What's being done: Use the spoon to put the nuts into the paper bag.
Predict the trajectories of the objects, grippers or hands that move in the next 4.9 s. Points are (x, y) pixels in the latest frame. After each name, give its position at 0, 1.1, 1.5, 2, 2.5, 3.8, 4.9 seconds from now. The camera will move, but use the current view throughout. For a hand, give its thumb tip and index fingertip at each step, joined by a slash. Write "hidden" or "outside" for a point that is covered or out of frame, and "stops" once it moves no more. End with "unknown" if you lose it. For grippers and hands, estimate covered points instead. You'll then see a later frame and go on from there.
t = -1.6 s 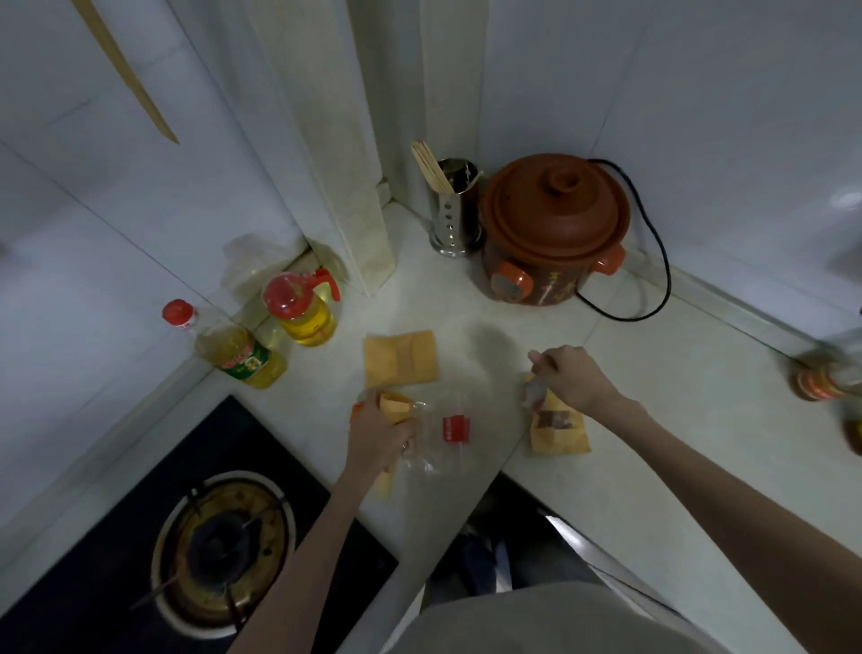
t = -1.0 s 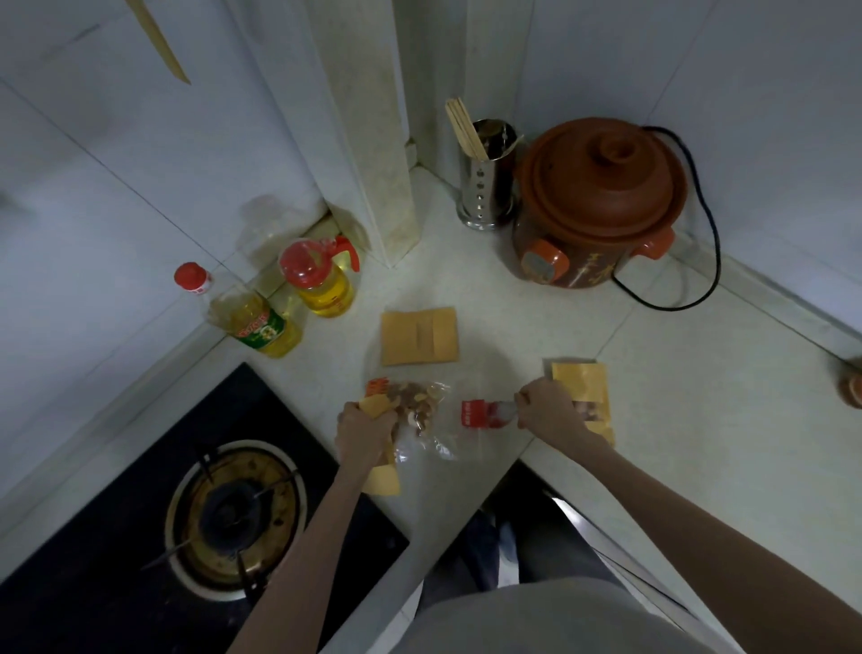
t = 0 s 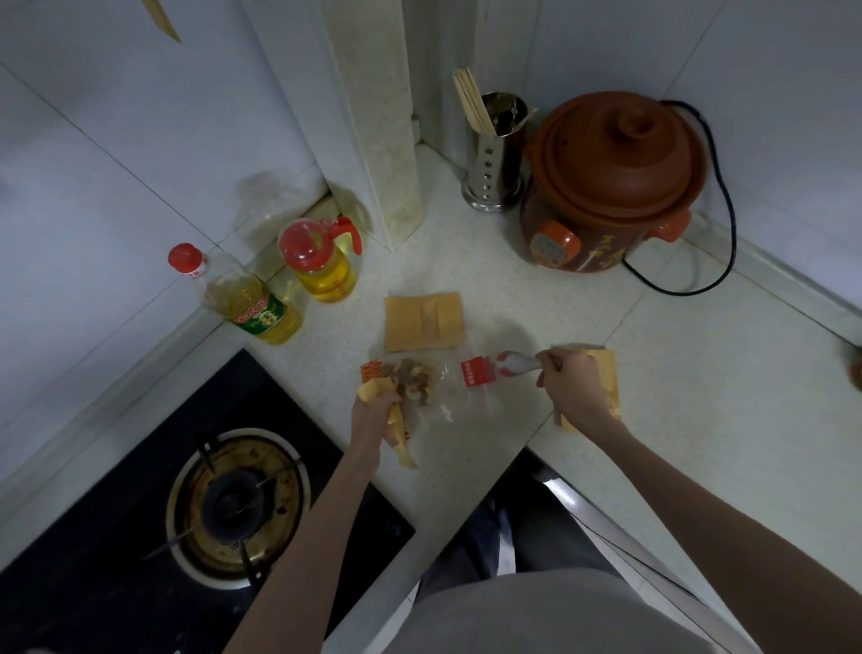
white ceramic spoon with red pattern: (520, 363) (473, 368) (472, 368) (447, 374) (442, 374) (499, 359) (567, 336)
brown paper pouch with window: (391, 419) (390, 414) (396, 415) (397, 411) (396, 408) (394, 403) (396, 392)
clear plastic nut bag with red label: (431, 383) (432, 369) (434, 371) (423, 369) (420, 369) (437, 368) (443, 364)
left hand: (398, 398)/(393, 392) (400, 397)/(396, 386) (408, 400)/(402, 387) (405, 395)/(403, 383) (403, 392)/(404, 381) (400, 386)/(399, 375) (416, 381)/(398, 368)
right hand: (549, 360)/(537, 372) (502, 357)/(500, 378) (499, 361)/(493, 375) (473, 367)/(470, 382) (464, 377)/(451, 377) (526, 362)/(511, 357) (601, 343)/(581, 339)

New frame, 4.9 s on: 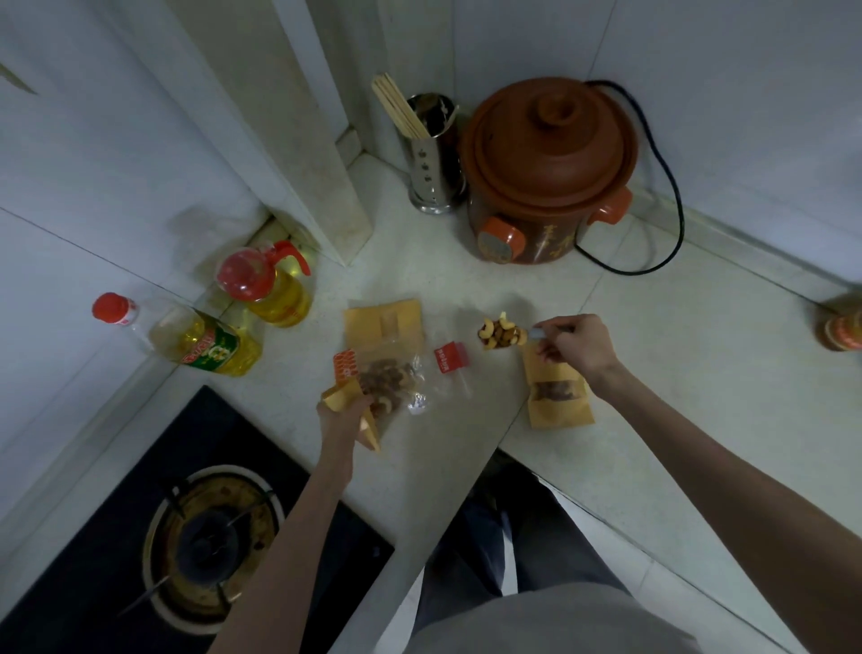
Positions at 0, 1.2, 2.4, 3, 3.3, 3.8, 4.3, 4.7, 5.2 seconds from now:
white ceramic spoon with red pattern: (520, 333) (516, 216) (471, 175) (572, 206) (573, 237) (512, 304) (499, 367) (478, 351) (426, 376)
brown paper pouch with window: (357, 411) (454, 266) (434, 245) (424, 243) (450, 227) (371, 290) (349, 427) (354, 434) (364, 422)
left hand: (375, 398)/(358, 386) (486, 276)/(430, 219) (481, 255)/(415, 192) (471, 251)/(424, 191) (491, 245)/(461, 171) (412, 306)/(382, 263) (374, 404)/(348, 382) (366, 408)/(342, 395) (373, 400)/(362, 391)
right hand: (554, 336)/(534, 334) (567, 180)/(542, 204) (541, 129)/(516, 152) (645, 187)/(614, 203) (643, 216)/(634, 256) (571, 297)/(550, 308) (540, 375)/(527, 381) (515, 355)/(502, 364) (460, 362)/(459, 379)

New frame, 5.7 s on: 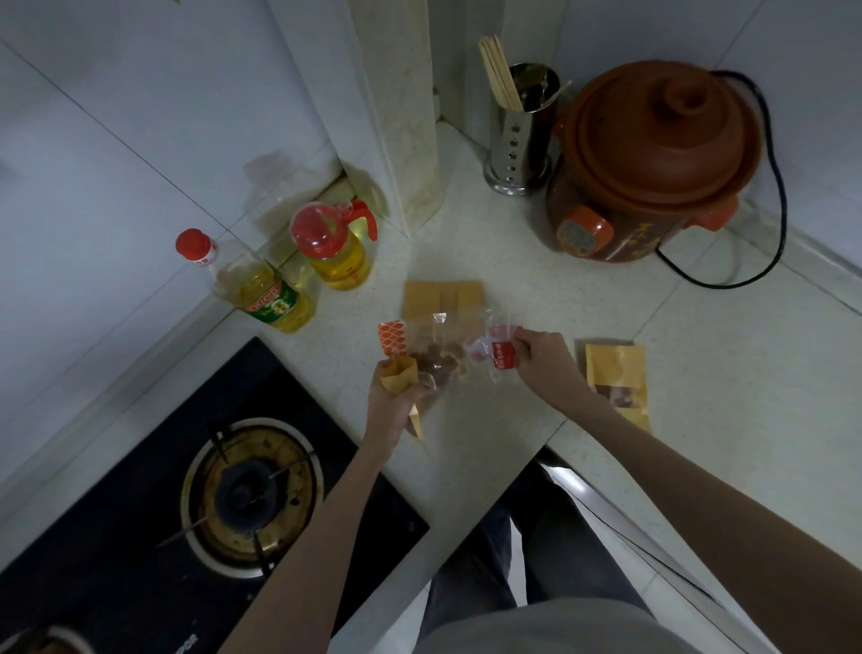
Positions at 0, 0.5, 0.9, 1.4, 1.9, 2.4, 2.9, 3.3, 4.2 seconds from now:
white ceramic spoon with red pattern: (486, 349) (461, 361) (459, 361) (478, 346) (512, 334) (549, 332) (562, 306) (580, 251) (625, 176)
brown paper pouch with window: (405, 391) (410, 387) (409, 389) (407, 386) (408, 384) (409, 385) (405, 375) (465, 299) (510, 230)
left hand: (426, 391)/(411, 367) (428, 383)/(415, 360) (424, 384)/(417, 372) (419, 378)/(415, 375) (420, 375)/(415, 375) (421, 374)/(417, 379) (431, 378)/(402, 346) (483, 314)/(472, 283) (552, 249)/(522, 171)
right hand: (514, 339)/(502, 340) (477, 351)/(484, 354) (476, 364)/(468, 364) (511, 350)/(497, 336) (543, 338)/(529, 333) (585, 339)/(564, 333) (608, 314)/(583, 310) (633, 230)/(618, 255) (760, 103)/(702, 150)

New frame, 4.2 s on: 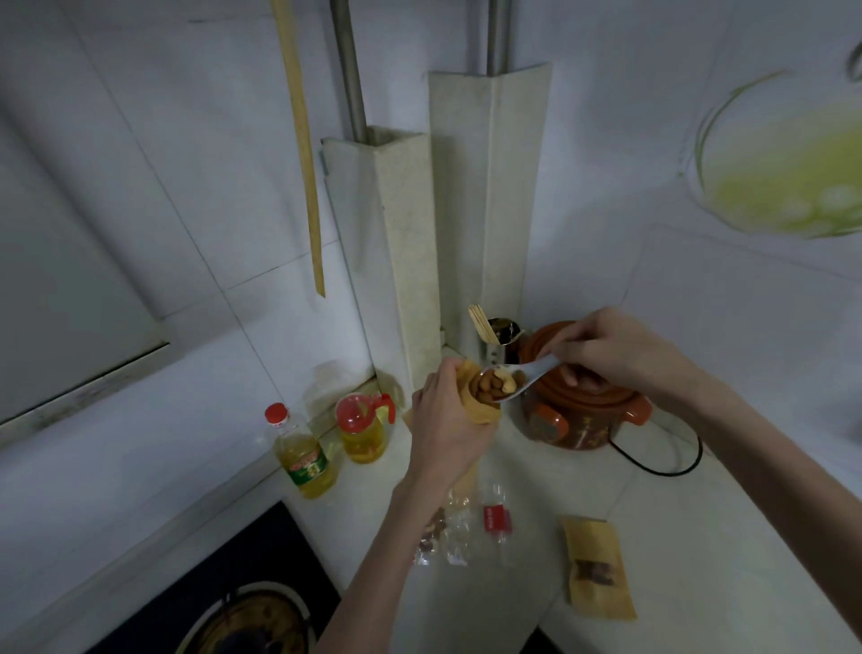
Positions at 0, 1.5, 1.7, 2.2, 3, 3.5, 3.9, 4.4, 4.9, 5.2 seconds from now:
white ceramic spoon with red pattern: (519, 376) (564, 398) (565, 437) (542, 510) (481, 523) (468, 507) (457, 518) (467, 528) (496, 522) (531, 517)
brown paper pouch with window: (474, 401) (460, 425) (463, 469) (405, 556) (416, 561) (413, 559) (420, 557) (415, 555) (410, 552) (404, 555)
left hand: (498, 413)/(477, 373) (483, 440)/(470, 399) (488, 490)/(474, 449) (436, 538)/(411, 518) (436, 553)/(428, 528) (434, 547)/(430, 529) (440, 543)/(437, 518) (432, 542)/(429, 529) (429, 540)/(425, 532) (419, 544)/(417, 535)
right hand: (562, 352)/(545, 367) (606, 387)/(590, 388) (602, 433)/(597, 453) (572, 516)/(568, 525) (510, 511)/(508, 525) (490, 503)/(496, 514) (475, 523)/(476, 529) (496, 539)/(488, 534) (521, 525)/(514, 522) (558, 523)/(548, 522)

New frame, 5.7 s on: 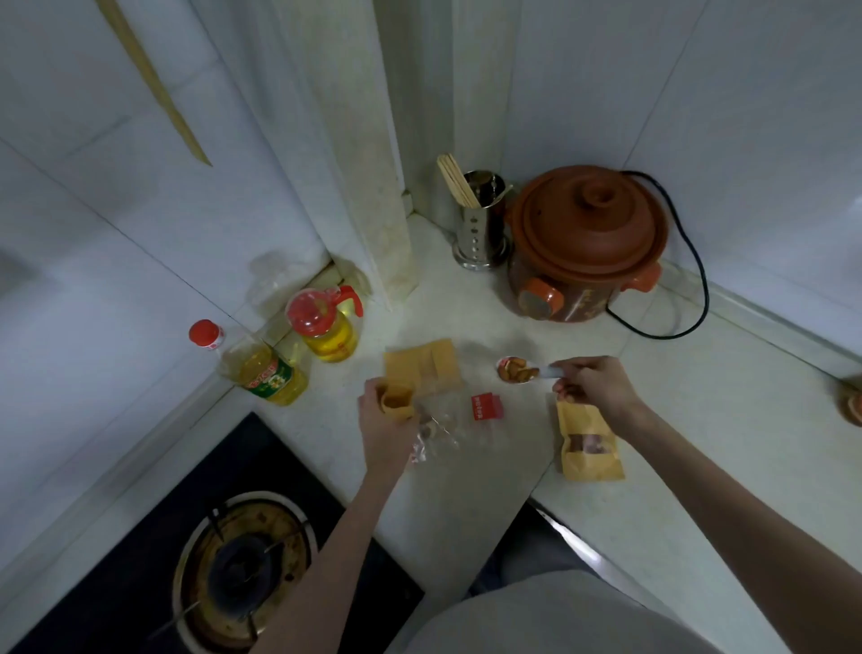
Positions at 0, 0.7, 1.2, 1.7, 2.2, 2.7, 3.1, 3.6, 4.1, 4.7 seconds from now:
white ceramic spoon with red pattern: (529, 371) (481, 320) (461, 311) (509, 252) (525, 322) (532, 414) (487, 414) (463, 425) (454, 409) (435, 424)
brown paper pouch with window: (397, 407) (426, 343) (430, 343) (409, 364) (401, 400) (378, 495) (394, 478) (392, 463) (397, 465) (386, 466)
clear plastic nut bag with red label: (443, 421) (443, 421) (443, 421) (443, 421) (443, 421) (443, 421) (436, 420) (430, 420) (423, 408) (417, 422)
left hand: (413, 416)/(400, 390) (456, 356)/(423, 314) (462, 357)/(418, 304) (443, 371)/(406, 328) (435, 416)/(406, 374) (407, 464)/(377, 453) (404, 455)/(393, 448) (402, 445)/(399, 440) (413, 449)/(402, 426) (400, 451)/(391, 436)
right hand: (567, 373)/(552, 371) (527, 274)/(510, 300) (511, 259)/(485, 281) (578, 208)/(544, 224) (561, 285)/(551, 304) (538, 409)/(553, 423) (507, 397)/(501, 412) (486, 401)/(486, 424) (477, 403)/(472, 417) (463, 417)/(453, 420)

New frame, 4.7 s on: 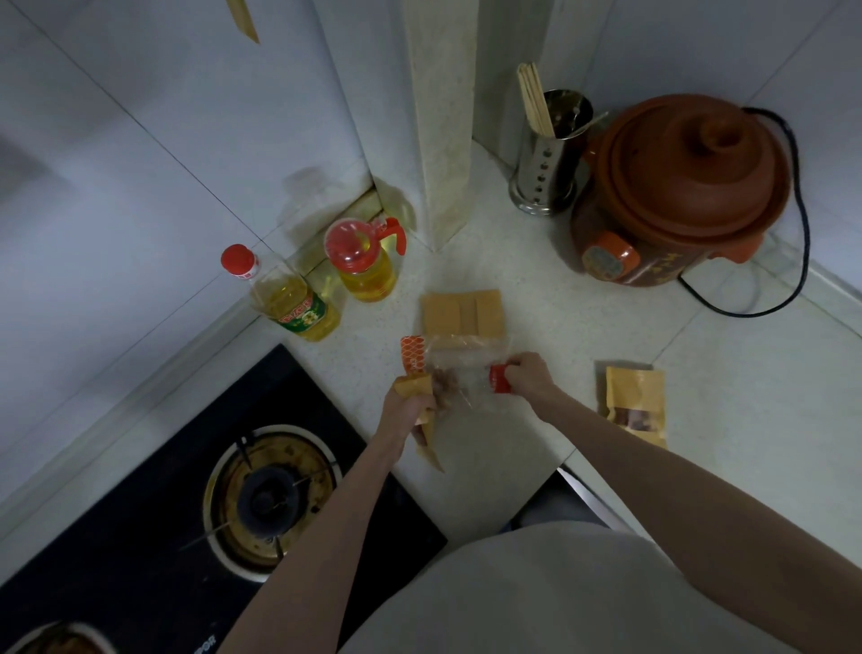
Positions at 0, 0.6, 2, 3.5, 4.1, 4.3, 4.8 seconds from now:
white ceramic spoon with red pattern: (474, 380) (552, 359) (667, 308) (762, 415) (743, 409) (693, 447) (707, 538)
brown paper pouch with window: (420, 418) (414, 413) (517, 317) (623, 324) (617, 340) (582, 386) (628, 483)
left hand: (437, 405)/(426, 387) (430, 401)/(419, 384) (562, 326)/(529, 277) (660, 297)/(630, 267) (570, 285)/(590, 315) (553, 341)/(564, 366) (595, 463)/(596, 472)
right hand: (505, 376)/(494, 379) (590, 374)/(574, 365) (800, 238)/(742, 258) (672, 293)/(654, 328) (698, 278)/(680, 336) (629, 356)/(648, 395) (654, 460)/(659, 480)

